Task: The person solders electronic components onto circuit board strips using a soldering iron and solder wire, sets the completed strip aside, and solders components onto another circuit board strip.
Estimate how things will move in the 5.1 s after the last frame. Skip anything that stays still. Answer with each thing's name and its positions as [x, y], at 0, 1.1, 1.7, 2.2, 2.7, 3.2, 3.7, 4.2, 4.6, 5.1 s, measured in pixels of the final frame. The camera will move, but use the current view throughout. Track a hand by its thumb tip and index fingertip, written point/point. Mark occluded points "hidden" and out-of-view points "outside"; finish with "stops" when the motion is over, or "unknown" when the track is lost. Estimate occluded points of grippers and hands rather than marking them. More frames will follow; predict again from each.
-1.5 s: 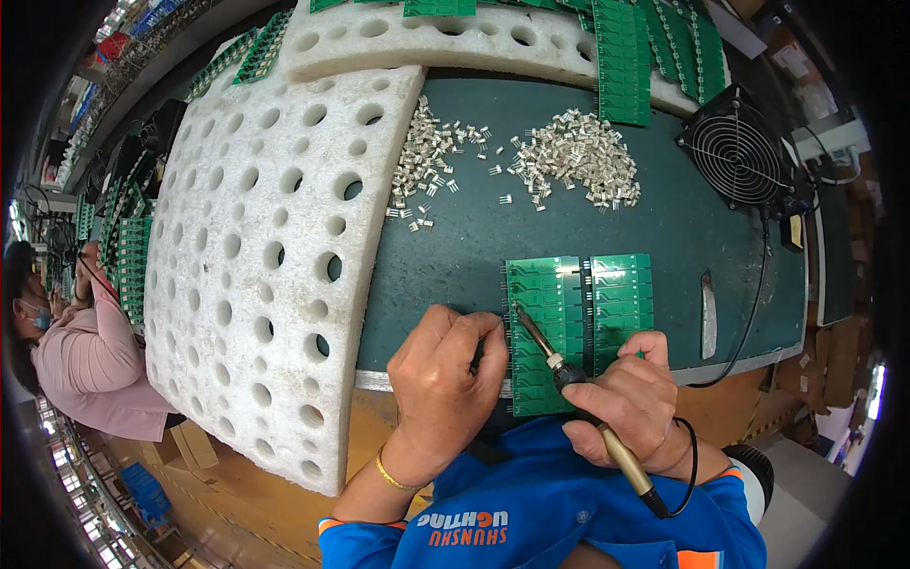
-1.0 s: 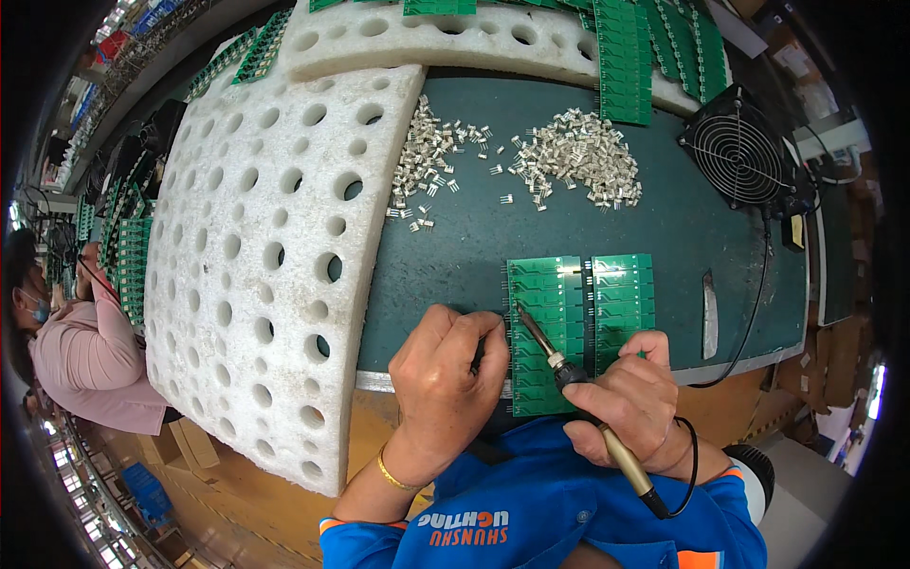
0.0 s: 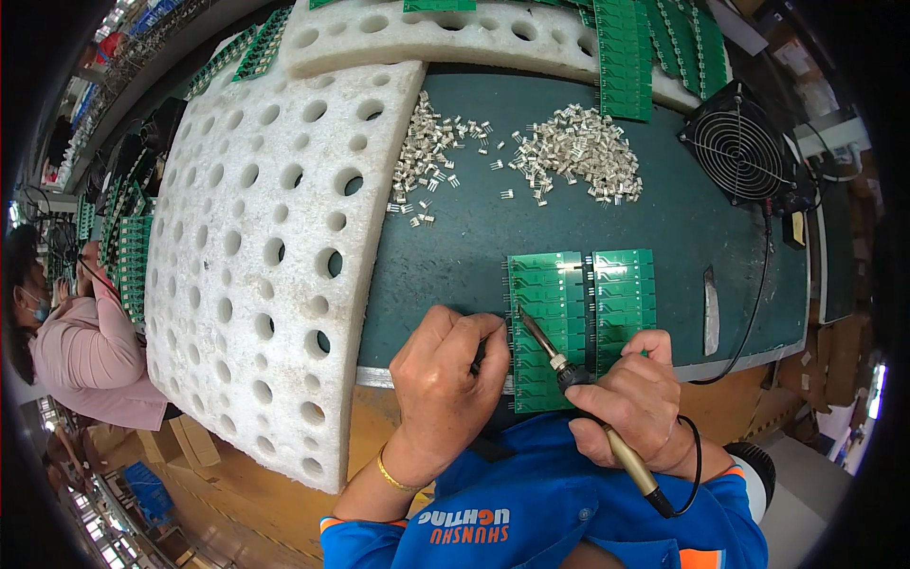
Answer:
soldering iron with gold handle: [591, 405] hidden [588, 413] [588, 416] [589, 420] [589, 419] [590, 419] [591, 422] [592, 428] [611, 436]
thin solder wire: hidden hidden [503, 328] [504, 328] [504, 333] [505, 334] [506, 336] [507, 340] [504, 345] [490, 363]
left hand: [493, 329]/[494, 324] [496, 329]/[497, 327] [497, 333]/[498, 333] [501, 334]/[500, 334] [498, 338]/[499, 338] [499, 340]/[500, 341] [501, 341]/[503, 343] [503, 344]/[502, 346] [497, 348]/[496, 351] [486, 368]/[479, 373]

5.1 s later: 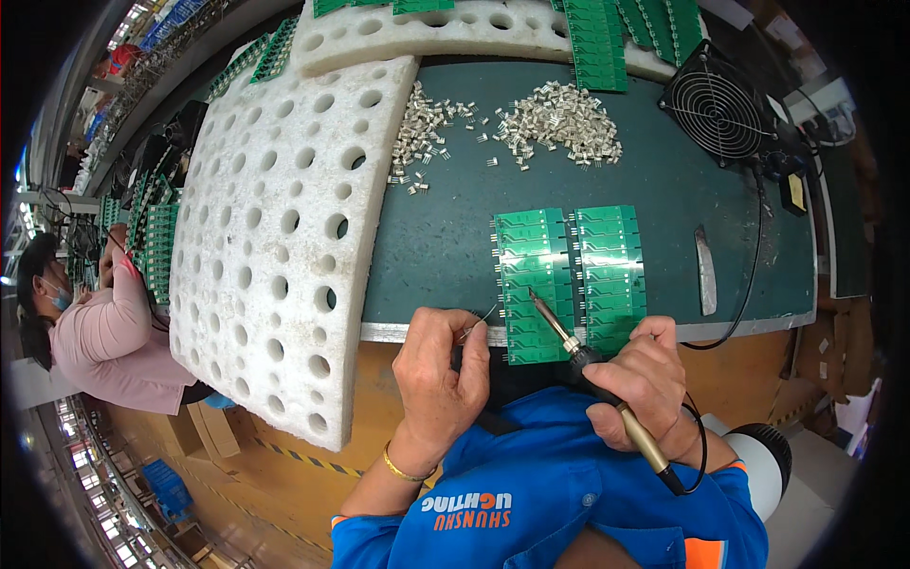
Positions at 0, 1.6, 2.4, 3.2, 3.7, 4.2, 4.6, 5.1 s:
soldering iron with gold handle: [601, 385] [590, 381] hidden [589, 381] [584, 387] [583, 389] [582, 392] [589, 384]
thin solder wire: [483, 319] [496, 312] stops
left hand: [480, 324]/[473, 327] [494, 315]/[487, 319] stops
right hand: [575, 407]/[588, 369] [561, 395]/[572, 359] unknown

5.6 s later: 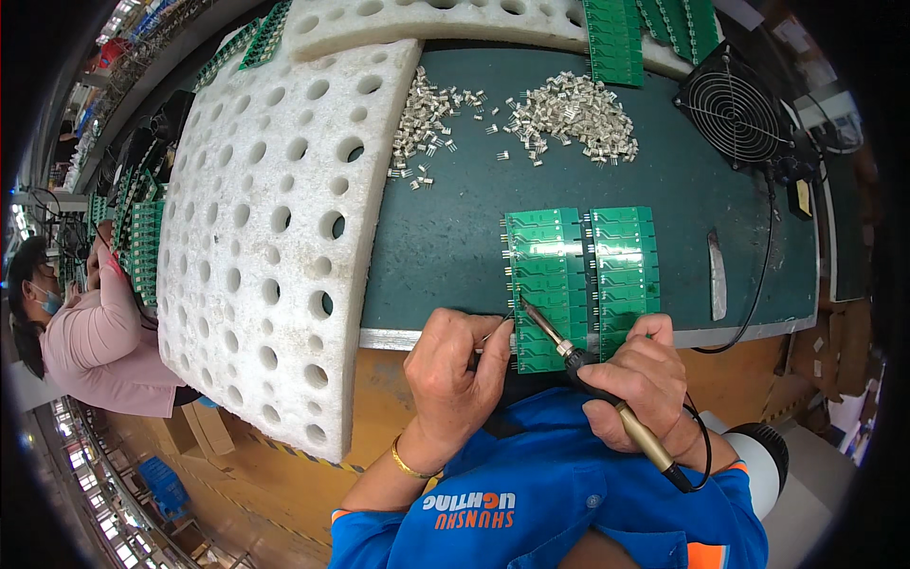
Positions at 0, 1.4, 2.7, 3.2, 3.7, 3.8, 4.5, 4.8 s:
soldering iron with gold handle: [600, 390] [605, 402] [614, 425] [614, 426] [613, 425] stops
thin solder wire: [506, 319] [502, 331] [500, 348] stops
left hand: [506, 323]/[497, 325] [496, 338]/[492, 337] [496, 357]/[487, 358] stops
right hand: [575, 406]/[586, 371] [584, 434]/[591, 384] [597, 451]/[601, 406] [593, 443]/[597, 404] [590, 440]/[595, 403] [590, 441]/[594, 403] [578, 441]/[590, 406] [578, 443]/[590, 407]

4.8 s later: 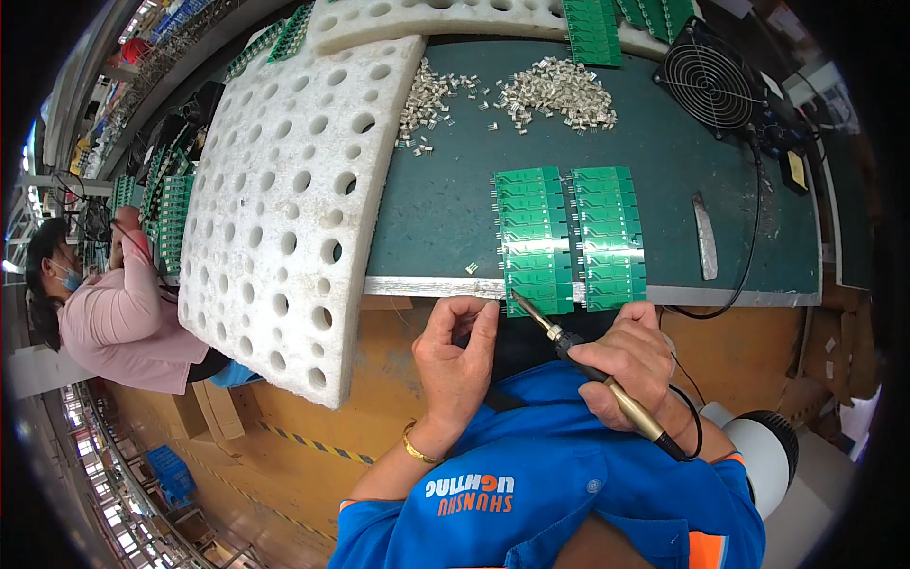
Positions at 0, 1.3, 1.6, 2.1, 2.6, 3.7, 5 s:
soldering iron with gold handle: [594, 371] [589, 379] [588, 383] [589, 382] [587, 379] [580, 384] [588, 375]
right hand: [567, 388]/[578, 351] [557, 406]/[573, 361] [553, 412]/[571, 364] [552, 411]/[573, 362] [553, 405]/[572, 358] [545, 414]/[566, 367] [558, 398]/[576, 354]

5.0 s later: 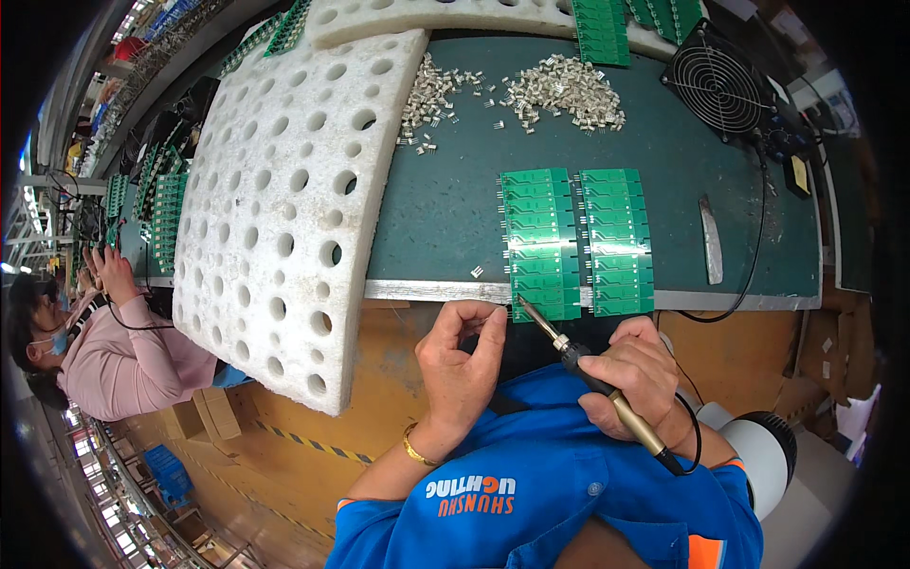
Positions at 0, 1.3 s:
right hand: [565, 404]/[584, 361] [588, 377]/[597, 357]

